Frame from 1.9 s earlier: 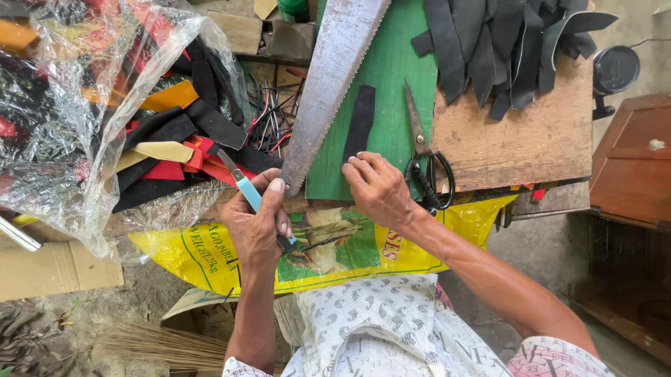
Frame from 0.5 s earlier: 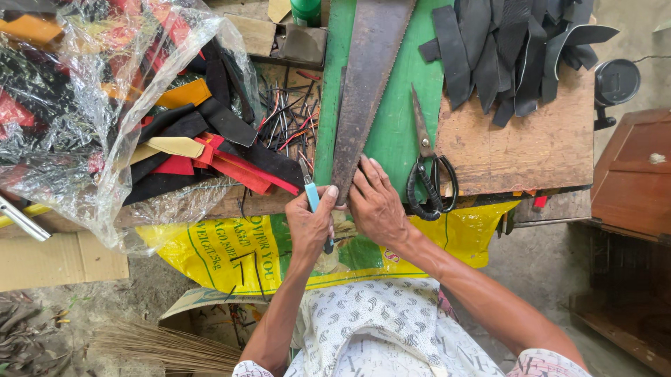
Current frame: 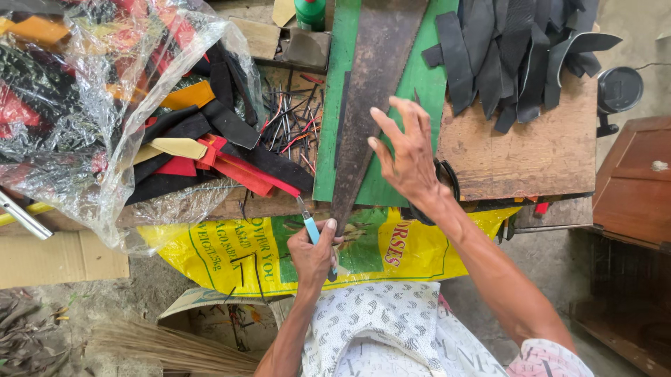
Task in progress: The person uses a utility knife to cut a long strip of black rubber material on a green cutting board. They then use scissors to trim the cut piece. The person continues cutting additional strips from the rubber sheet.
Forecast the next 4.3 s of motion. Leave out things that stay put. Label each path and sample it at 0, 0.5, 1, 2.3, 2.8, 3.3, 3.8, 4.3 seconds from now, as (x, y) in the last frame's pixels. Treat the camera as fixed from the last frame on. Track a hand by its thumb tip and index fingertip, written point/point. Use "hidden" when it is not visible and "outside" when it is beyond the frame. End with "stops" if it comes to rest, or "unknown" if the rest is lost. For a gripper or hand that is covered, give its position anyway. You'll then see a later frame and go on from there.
light blue utility knife: (313, 232) (316, 221) stops
left hand: (332, 220)/(335, 224) (333, 209)/(337, 213) stops
right hand: (373, 142)/(375, 112) (354, 130)/(358, 88) (352, 124)/(354, 83) (344, 138)/(355, 84) (343, 137)/(353, 81) (347, 148)/(353, 81) stops

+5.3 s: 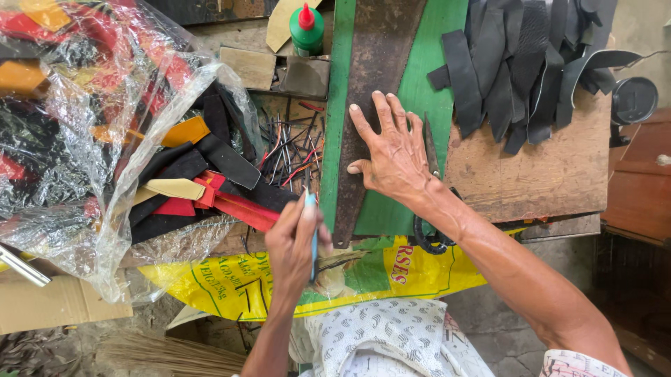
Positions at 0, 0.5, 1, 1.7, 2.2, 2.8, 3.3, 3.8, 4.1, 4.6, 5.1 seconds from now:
light blue utility knife: (311, 220) (307, 241) (307, 253) (327, 174) (342, 122) (341, 119) (341, 120) (341, 121) (341, 123) (339, 143) (338, 171)
left hand: (310, 209)/(318, 200) (325, 223)/(316, 227) (325, 237)/(316, 245) (330, 175)/(331, 163) (346, 125)/(347, 119) (342, 119)/(347, 118) (343, 121)/(346, 123) (343, 122)/(343, 127) (343, 124)/(342, 130) (340, 147)/(338, 150) (338, 176)/(340, 175)
right hand: (353, 170)/(354, 108) (349, 179)/(354, 110) (345, 183)/(354, 108) (355, 176)/(353, 109) (362, 172)/(352, 107) (356, 176)/(352, 107) (354, 176)/(351, 108) (356, 176)/(352, 109) (357, 176)/(352, 108) (355, 175)/(350, 107) (352, 180)/(352, 105)

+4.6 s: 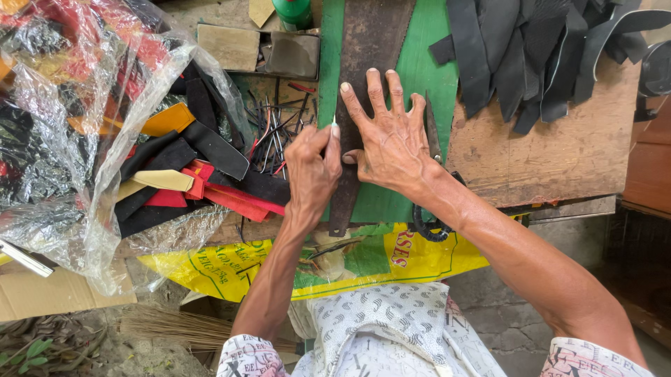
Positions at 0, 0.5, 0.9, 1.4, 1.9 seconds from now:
light blue utility knife: (334, 127) (333, 157) (326, 207) (334, 104) (336, 104)
left hand: (335, 131)/(334, 135) (334, 163)/(336, 162) (325, 211)/(326, 209) (335, 105)/(338, 100) (336, 106)/(338, 104)

